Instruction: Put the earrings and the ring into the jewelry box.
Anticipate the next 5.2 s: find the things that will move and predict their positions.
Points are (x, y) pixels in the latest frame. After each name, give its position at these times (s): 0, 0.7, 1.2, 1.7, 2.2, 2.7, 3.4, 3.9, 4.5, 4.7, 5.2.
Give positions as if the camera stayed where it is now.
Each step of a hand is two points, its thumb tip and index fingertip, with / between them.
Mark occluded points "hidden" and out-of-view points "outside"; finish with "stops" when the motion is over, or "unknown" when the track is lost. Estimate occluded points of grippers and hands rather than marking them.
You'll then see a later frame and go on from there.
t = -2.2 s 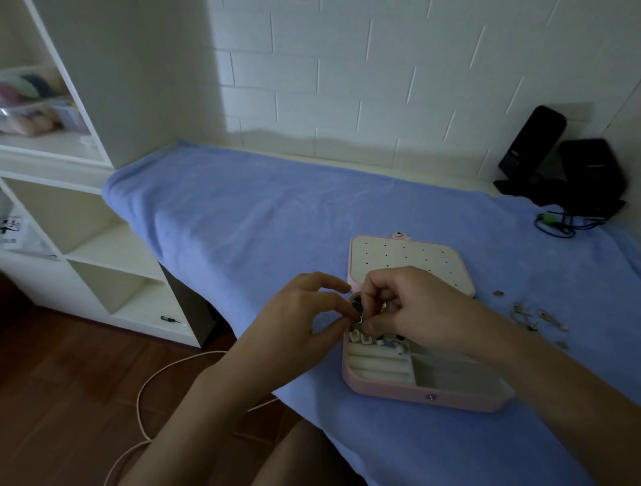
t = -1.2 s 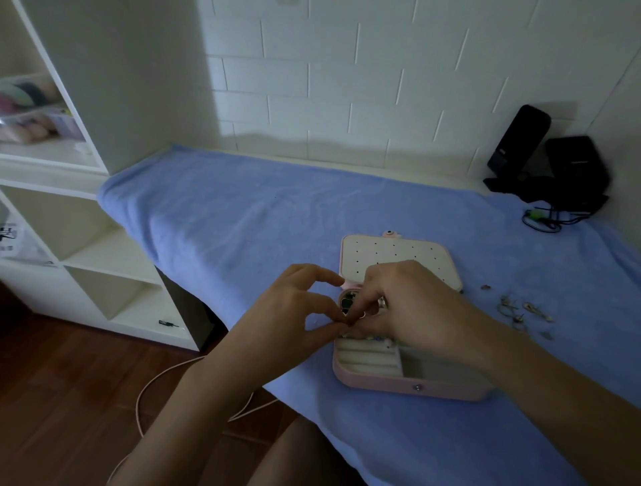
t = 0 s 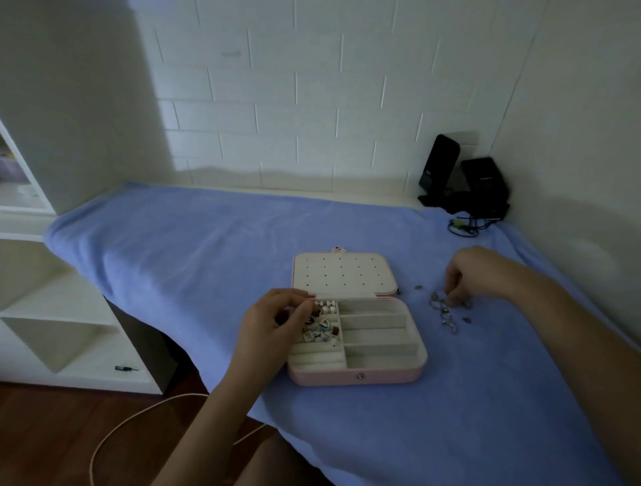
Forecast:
small pale earring: (454, 304) (378, 259) (323, 286) (327, 297) (337, 300) (344, 286) (337, 276) (338, 280) (336, 300) (332, 309) (329, 322)
small gold earring: (452, 306) (375, 265) (314, 293) (296, 304) (284, 307) (274, 310) stops
left hand: (308, 303)/(317, 309) (297, 303)/(308, 311) (307, 313)/(308, 292) (294, 305)/(310, 304) (275, 291)/(275, 294) (279, 287)/(286, 284) (337, 279)/(336, 274) (340, 275)/(337, 282) (336, 321)/(337, 317) (333, 319)/(333, 316) (326, 315)/(330, 314)
right hand: (447, 305)/(449, 299) (381, 258)/(373, 247) (327, 293)/(320, 282) (324, 301)/(309, 292) (335, 304)/(325, 296) (338, 287)/(325, 283) (337, 284)/(333, 270) (334, 289)/(331, 278) (336, 306)/(333, 298) (330, 312)/(327, 306) (323, 321)/(323, 320)

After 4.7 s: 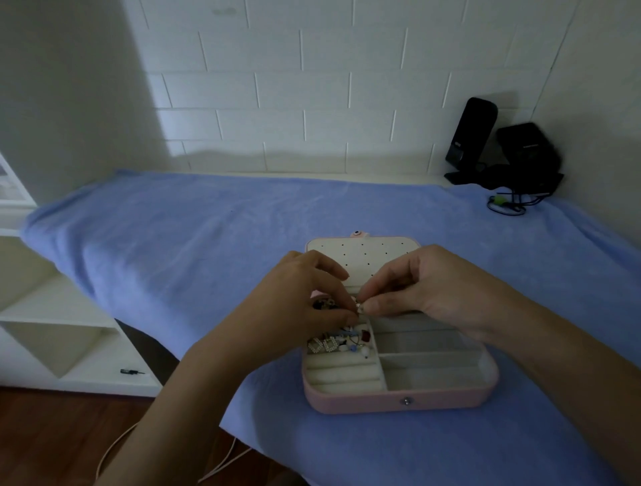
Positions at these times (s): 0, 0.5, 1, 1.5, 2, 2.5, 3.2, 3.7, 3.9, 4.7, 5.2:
small pale earring: (360, 307) (352, 323) (344, 319) (347, 314) (367, 338) stops
small gold earring: (284, 310) (284, 310) (284, 310) (284, 310) (284, 310) (289, 312) (373, 302) (374, 302) (365, 307) (320, 337) (305, 351)
left hand: (362, 319)/(363, 316) (353, 315)/(359, 313) (354, 314)/(359, 312) (355, 314)/(361, 312) (273, 270)/(279, 271) (292, 311)/(289, 312) (367, 296)/(361, 283) (363, 319)/(357, 294) (333, 310)/(340, 299) (318, 317)/(327, 335) (303, 332)/(312, 356)
right hand: (359, 311)/(355, 302) (349, 322)/(350, 321) (343, 314)/(351, 320) (345, 318)/(357, 312) (345, 321)/(354, 312) (411, 258)/(417, 261) (363, 298)/(353, 286) (372, 289)/(366, 285) (374, 297)/(365, 289) (325, 336)/(310, 319) (314, 349)/(309, 334)

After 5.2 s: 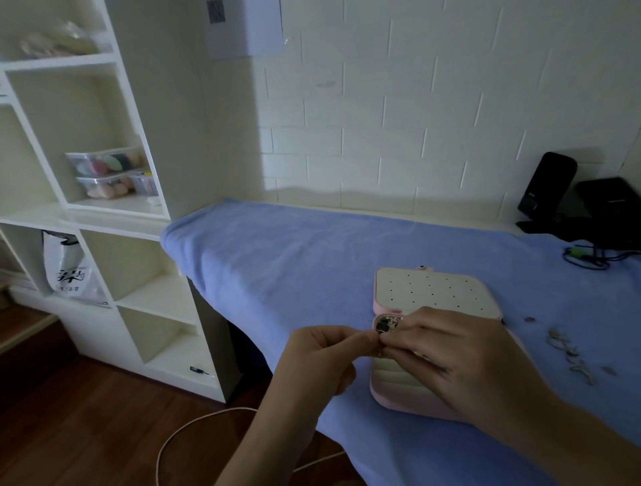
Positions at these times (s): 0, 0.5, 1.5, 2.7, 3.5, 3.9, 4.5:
pink jewelry box: (447, 349) (447, 349) (447, 349) (448, 348) (435, 338) (406, 323) (422, 337)
small gold earring: (380, 344) (385, 354) (381, 373) (383, 367) stops
thin metal ring: hidden hidden hidden hidden (497, 321) (496, 321) (465, 288)
left hand: (376, 334)/(382, 353) (378, 340)/(390, 363) (363, 339)/(368, 358) (387, 324)/(368, 343) (380, 301)/(385, 322) (353, 290)/(364, 311) (372, 286)/(368, 289)
right hand: (386, 345)/(381, 337) (392, 356)/(383, 352) (383, 377)/(381, 383) (497, 296)/(506, 311) (544, 315)/(511, 300) (495, 331)/(488, 319) (469, 294)/(465, 284)

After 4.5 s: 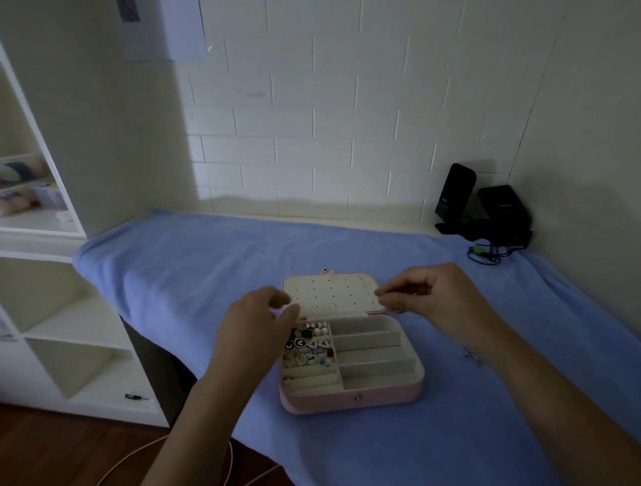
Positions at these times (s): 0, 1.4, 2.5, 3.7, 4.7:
thin metal ring: (379, 297) (345, 319) (302, 360) (296, 388) (295, 387)
left hand: (297, 301)/(295, 303) (352, 307)/(349, 308) (306, 341)/(304, 368) (282, 352)/(286, 360) (297, 372)/(293, 378)
right hand: (380, 302)/(376, 294) (345, 324)/(345, 309) (295, 369)/(300, 363) (285, 375)/(296, 376) (285, 375)/(288, 379)

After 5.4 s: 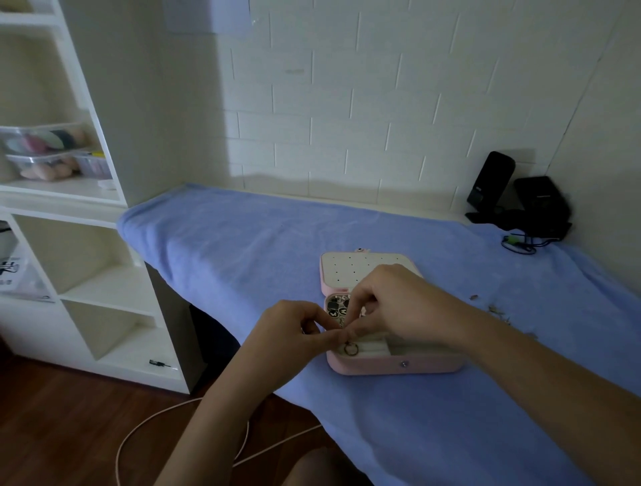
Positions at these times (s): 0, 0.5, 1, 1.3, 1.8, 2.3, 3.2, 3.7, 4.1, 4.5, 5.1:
small dark stud earring: (474, 297) (474, 297) (474, 303) (476, 305) (436, 279) (395, 318) (354, 342) stops
left hand: (350, 328)/(344, 333) (365, 324)/(360, 343) (356, 310)/(356, 336) (354, 305)/(357, 335) (383, 304)/(383, 310) (374, 312)/(378, 310) (341, 328)/(336, 303) (345, 331)/(340, 301) (353, 330)/(342, 299) (356, 334)/(342, 303) (347, 324)/(343, 301)
right hand: (338, 335)/(345, 333) (501, 291)/(483, 292) (478, 310)/(464, 305) (474, 310)/(471, 310) (442, 280)/(432, 280) (390, 316)/(391, 315) (343, 337)/(341, 335) (341, 337)/(345, 334) (377, 314)/(375, 320) (485, 299)/(485, 297) (481, 314)/(489, 316)

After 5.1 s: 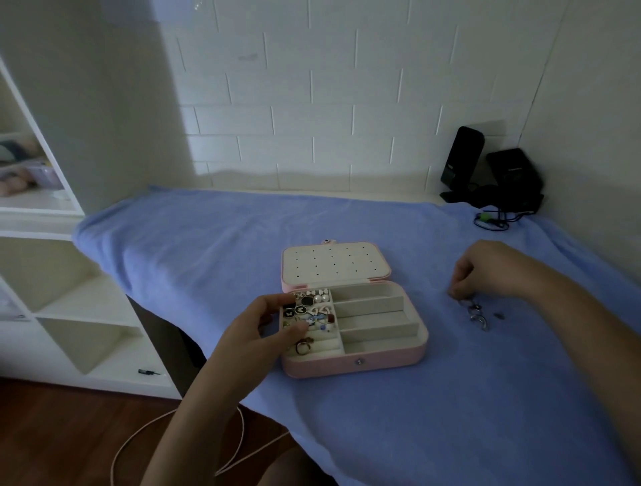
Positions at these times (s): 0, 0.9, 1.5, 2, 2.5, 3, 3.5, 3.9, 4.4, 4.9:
small silver earring: (461, 299) (308, 336) (311, 333) (313, 340) (309, 338) (317, 337) (309, 338) (335, 292) (323, 313) (313, 313)
left hand: (303, 322)/(300, 297) (300, 334)/(300, 299) (307, 336)/(301, 297) (325, 351)/(308, 295) (300, 349)/(304, 297) (314, 341)/(304, 295) (312, 344)/(307, 294) (305, 315)/(294, 278) (314, 323)/(326, 321) (309, 309)/(314, 308)
right hand: (449, 296)/(456, 298) (312, 342)/(318, 360) (316, 334)/(302, 332) (311, 335)/(294, 334) (314, 332)/(302, 337) (321, 331)/(322, 335) (306, 336)/(303, 343) (338, 297)/(330, 293) (330, 321)/(326, 319) (314, 315)/(313, 324)

